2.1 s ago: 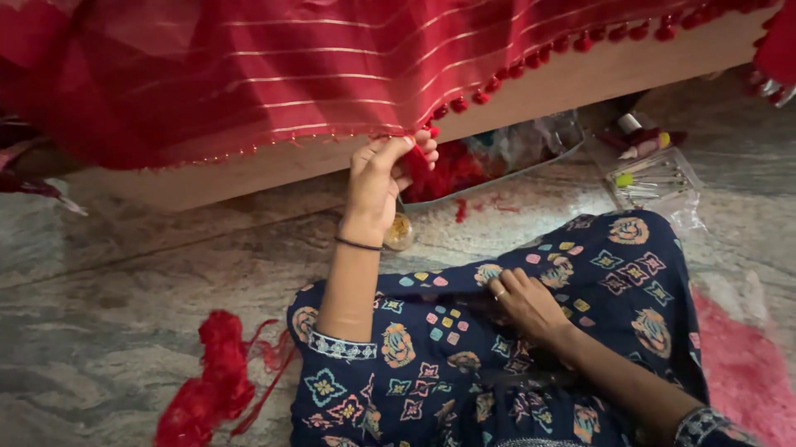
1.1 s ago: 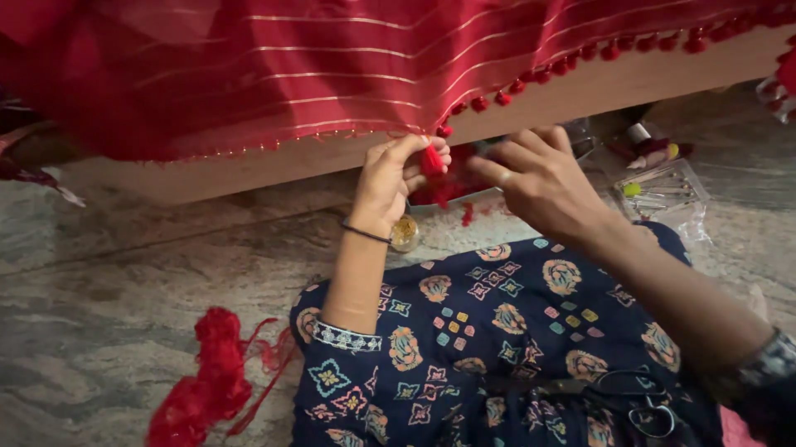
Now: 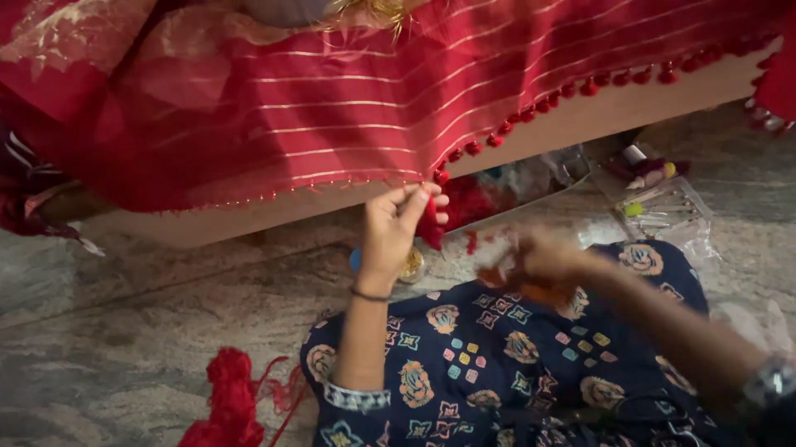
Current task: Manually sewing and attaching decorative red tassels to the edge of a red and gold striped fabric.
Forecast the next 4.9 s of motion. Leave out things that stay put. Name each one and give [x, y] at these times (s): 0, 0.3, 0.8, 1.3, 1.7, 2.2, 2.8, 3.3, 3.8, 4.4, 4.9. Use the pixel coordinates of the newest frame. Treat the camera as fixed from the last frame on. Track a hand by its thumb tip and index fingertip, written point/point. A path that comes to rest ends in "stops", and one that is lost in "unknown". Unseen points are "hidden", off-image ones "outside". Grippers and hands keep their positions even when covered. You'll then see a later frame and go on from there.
red thread tassel: [429, 221] [425, 218] [427, 209] [454, 226] [449, 237] [448, 239] [431, 238] [435, 210] [424, 199] [423, 209] [434, 224]
dark brown comb: [522, 286] [529, 328] stops
left hand: [424, 191]/[439, 192] [425, 215]/[438, 211] [393, 201]/[409, 185] [415, 194]/[431, 184] [413, 190]/[432, 184] [410, 198]/[417, 193] [418, 210]/[435, 211] [431, 196]/[442, 199] [428, 202]/[434, 199] stops
right hand: [500, 278]/[492, 270] [463, 217]/[454, 210] [432, 217]/[417, 228] [476, 240]/[458, 260] [486, 302]/[469, 304] [494, 307]/[484, 294] [428, 193]/[419, 194] [439, 211]/[433, 205] [455, 138]/[452, 114] [472, 75]/[476, 87] unknown

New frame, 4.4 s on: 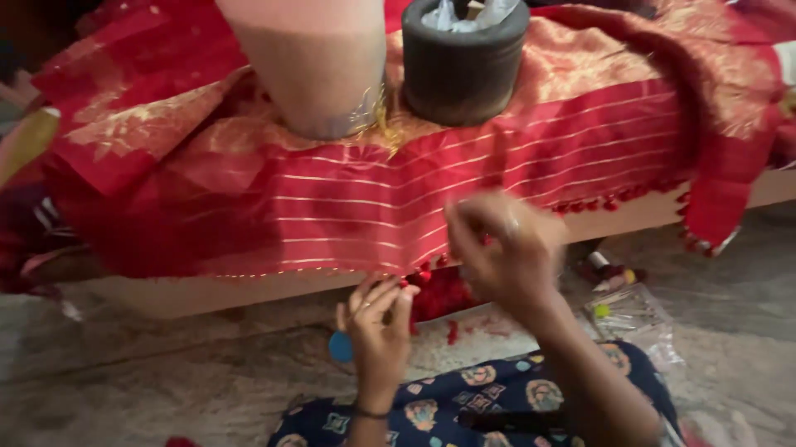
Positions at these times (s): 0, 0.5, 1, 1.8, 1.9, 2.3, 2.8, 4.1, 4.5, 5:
red thread tassel: [408, 296] [418, 311] [422, 305] [416, 314] [418, 315] [410, 309] [405, 300] [397, 295] [396, 296] [405, 308]
thin gold thread: hidden hidden hidden hidden hidden [420, 298] hidden hidden [399, 279] [422, 289]
left hand: [409, 290]/[414, 285] [413, 287]/[415, 284] [421, 289]/[422, 287] [413, 292]/[417, 289] [414, 293]/[418, 289] [410, 296]/[418, 296] [405, 290]/[411, 293] [400, 288]/[403, 286] [398, 288]/[398, 282] [401, 290]/[413, 292]

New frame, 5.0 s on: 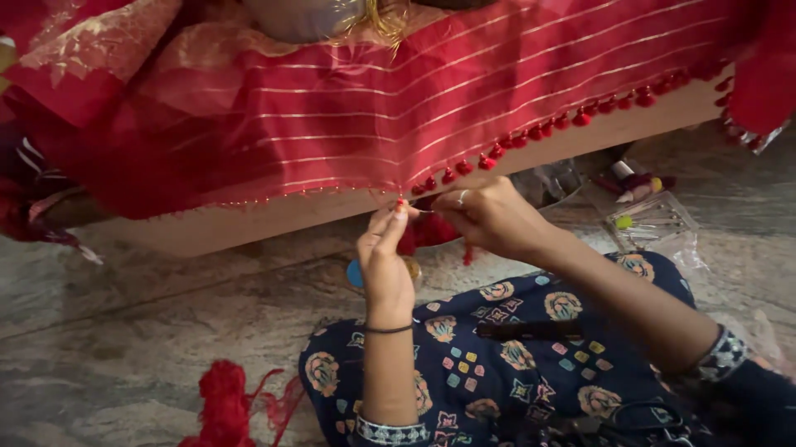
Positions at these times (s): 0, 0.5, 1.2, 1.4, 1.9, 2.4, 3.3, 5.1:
red thread tassel: [405, 232] [410, 230] [397, 217] [396, 218] [396, 239] [403, 223] [401, 235] [409, 230]
thin gold thread: [422, 210] [408, 201] [403, 200] [401, 200] [431, 220] [432, 212] [429, 217] hidden
left hand: [399, 214]/[413, 214] [398, 212]/[413, 213] [397, 209]/[392, 204] [395, 215]/[402, 212] [391, 221]/[406, 221] [404, 214]/[411, 211] stops
right hand: [444, 218]/[439, 210] [421, 212]/[414, 198] [381, 193]/[366, 184] [435, 213]/[421, 204] [517, 182]/[505, 170] [468, 225]/[465, 223] [464, 209]/[455, 204] unknown

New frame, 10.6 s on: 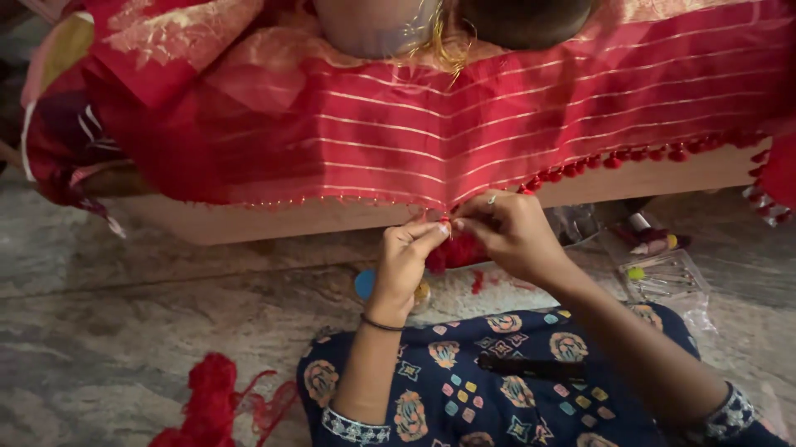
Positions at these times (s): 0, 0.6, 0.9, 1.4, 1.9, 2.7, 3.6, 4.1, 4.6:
red thread tassel: [438, 252] [441, 237] [434, 229] [439, 229] [434, 224] [437, 228] [450, 225] [449, 231] [445, 230]
thin gold thread: [449, 221] [429, 205] [418, 196] [452, 210] [407, 183] [424, 207] [450, 212] stops
left hand: [444, 229]/[453, 228] [451, 228]/[451, 225] [438, 226]/[438, 221] [441, 220]/[448, 221] [434, 220]/[435, 214] [440, 223]/[444, 223] stops
right hand: [462, 222]/[459, 218] [416, 217]/[427, 207] [441, 216]/[431, 209] [478, 220]/[468, 209] [439, 206]/[429, 196] [445, 215]/[436, 202] [466, 232]/[454, 213] [464, 226]/[460, 219] [461, 221]/[461, 219]

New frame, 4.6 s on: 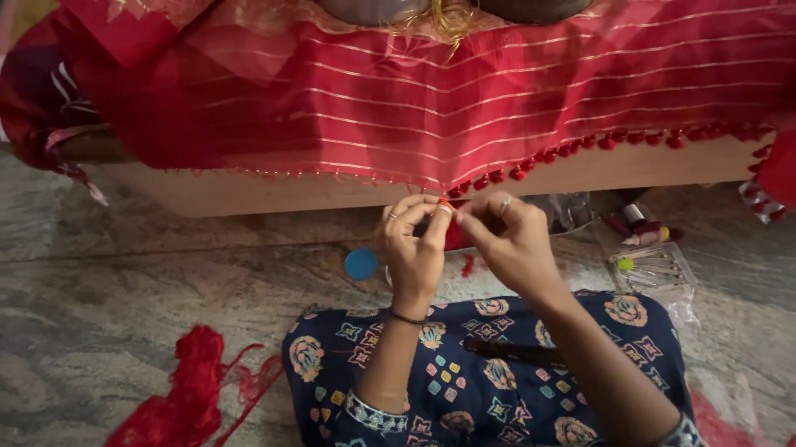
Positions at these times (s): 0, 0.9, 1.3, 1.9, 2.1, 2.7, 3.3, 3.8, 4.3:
left hand: [443, 207]/[445, 210] [439, 223]/[429, 189] [438, 204]/[438, 194] [444, 201]/[438, 199] [452, 198]/[444, 199] [434, 191]/[431, 196] [443, 193]/[444, 186] [441, 197]/[437, 192] [437, 193]/[432, 196]
right hand: [464, 214]/[464, 212] [456, 195]/[451, 196] [460, 199]/[457, 200] [460, 203]/[459, 191] [460, 204]/[458, 190] [458, 210]/[460, 211] [462, 191]/[469, 181] [463, 193]/[464, 186] [486, 197]/[485, 193]

